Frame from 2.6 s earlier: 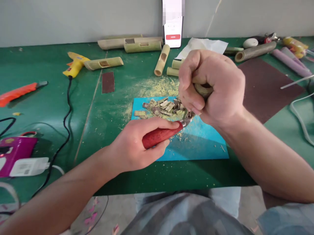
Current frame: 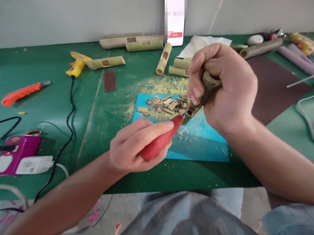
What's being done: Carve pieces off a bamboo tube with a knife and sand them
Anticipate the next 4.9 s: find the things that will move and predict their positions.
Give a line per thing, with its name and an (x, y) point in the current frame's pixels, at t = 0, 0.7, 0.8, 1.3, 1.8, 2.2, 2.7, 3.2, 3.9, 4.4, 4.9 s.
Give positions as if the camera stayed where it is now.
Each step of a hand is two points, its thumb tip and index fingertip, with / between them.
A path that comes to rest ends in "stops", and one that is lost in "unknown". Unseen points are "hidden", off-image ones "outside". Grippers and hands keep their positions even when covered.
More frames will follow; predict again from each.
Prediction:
red-handled carving knife: (163, 138) (164, 128) (164, 128) (164, 130) (162, 137) (167, 140) (172, 145) (175, 150) (159, 122) (164, 130) (168, 130)
dark green bamboo tube: (203, 97) (207, 92) (208, 92) (209, 92) (205, 93) (206, 94) (205, 98) (200, 100) stops
left hand: (167, 138)/(179, 126) (168, 131)/(168, 120) (168, 130)/(172, 118) (171, 136)/(172, 118) (176, 140)/(185, 123) (186, 148)/(190, 124) (185, 145)/(191, 130) (183, 146)/(193, 137) (169, 122)/(170, 114) (168, 132)/(179, 119) (173, 132)/(183, 122)
right hand: (203, 67)/(205, 69) (208, 70)/(206, 69) (208, 70)/(207, 68) (211, 62)/(215, 64) (205, 63)/(202, 70) (205, 68)/(204, 72) (203, 66)/(198, 75) (196, 71)/(192, 80) (197, 73)/(195, 83) (192, 78)/(193, 91) (195, 75)/(200, 88)

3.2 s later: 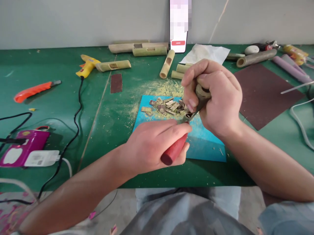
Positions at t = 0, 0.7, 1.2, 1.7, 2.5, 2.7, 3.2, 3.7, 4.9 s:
red-handled carving knife: (176, 145) (162, 119) (166, 127) (170, 128) (166, 132) (164, 133) (162, 135) (167, 136) (162, 117)
left hand: (184, 141)/(193, 134) (172, 120)/(173, 114) (170, 130)/(181, 119) (175, 129)/(184, 121) (172, 133)/(175, 122) (171, 133)/(176, 124) (169, 136)/(178, 125) (173, 142)/(182, 125) (167, 122)/(169, 110)
right hand: (197, 76)/(193, 84) (198, 78)/(195, 86) (193, 82)/(194, 92) (196, 80)/(199, 90) (197, 70)/(196, 82) (196, 77)/(194, 88) (193, 73)/(189, 86) (194, 76)/(193, 87) (194, 78)/(190, 88)

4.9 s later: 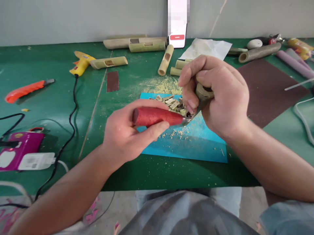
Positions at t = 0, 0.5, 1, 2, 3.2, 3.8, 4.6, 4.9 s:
red-handled carving knife: (160, 117) (158, 116) (159, 116) (159, 116) (157, 119) (162, 124) (160, 122) (159, 126)
right hand: (194, 75)/(190, 86) (195, 74)/(190, 86) (194, 75)/(189, 85) (194, 75)/(192, 86) (195, 74)/(193, 85) (201, 71)/(200, 77) (198, 71)/(195, 79) (196, 76)/(191, 83)

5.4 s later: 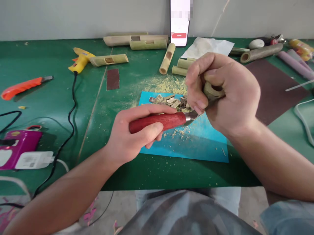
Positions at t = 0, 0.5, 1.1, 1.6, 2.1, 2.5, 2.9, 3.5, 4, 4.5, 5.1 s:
red-handled carving knife: (161, 122) (156, 122) (159, 130) (162, 132) (167, 118) (165, 104) (179, 151) (175, 137) (174, 127) (171, 121) (168, 116)
dark green bamboo tube: (209, 97) (210, 97) (208, 98) (208, 97) (208, 99) (209, 99) (209, 99) (207, 100) (206, 100) (204, 101) (202, 99)
left hand: (163, 124)/(175, 114) (161, 124)/(168, 113) (168, 132)/(183, 117) (172, 136)/(183, 122) (178, 126)/(188, 116) (176, 110)/(176, 105) (181, 149)/(192, 138) (182, 141)/(188, 125) (173, 133)/(186, 121) unknown
right hand: (202, 76)/(199, 83) (203, 73)/(202, 80) (202, 71)/(201, 83) (200, 73)/(198, 81) (198, 73)/(197, 88) (198, 74)/(198, 89) (203, 72)/(203, 85) (202, 74)/(202, 71) (200, 73)/(199, 78) (197, 61)/(202, 77) (195, 60)/(202, 74)

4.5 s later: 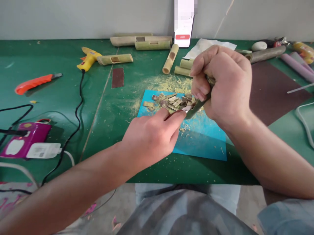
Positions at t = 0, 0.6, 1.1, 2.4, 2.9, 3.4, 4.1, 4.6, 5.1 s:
red-handled carving knife: (172, 118) (169, 114) (169, 113) (167, 118) (171, 120) (170, 114) (168, 109) (167, 102) (171, 117)
dark green bamboo tube: (202, 98) (201, 96) (201, 96) (207, 94) (204, 96) (203, 97) (206, 97) (213, 97) (214, 98)
right hand: (196, 61)/(201, 76) (194, 60)/(201, 73) (197, 65)/(202, 82) (198, 65)/(203, 80) (200, 69)/(204, 83) (200, 71)/(206, 83) (202, 67)/(209, 82) (207, 81)/(212, 91) (204, 85)/(203, 91)

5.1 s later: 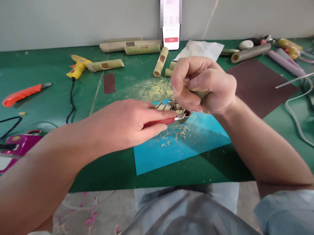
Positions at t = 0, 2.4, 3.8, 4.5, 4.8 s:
red-handled carving knife: (161, 120) (142, 124) (160, 129) (166, 129) (162, 129)
left hand: (168, 121)/(175, 113) (159, 129)/(165, 124) (160, 135)/(177, 120) (168, 135)/(181, 119) (166, 134)/(177, 119)
right hand: (186, 87)/(184, 93) (183, 80)/(184, 95) (183, 69)/(193, 92) stops

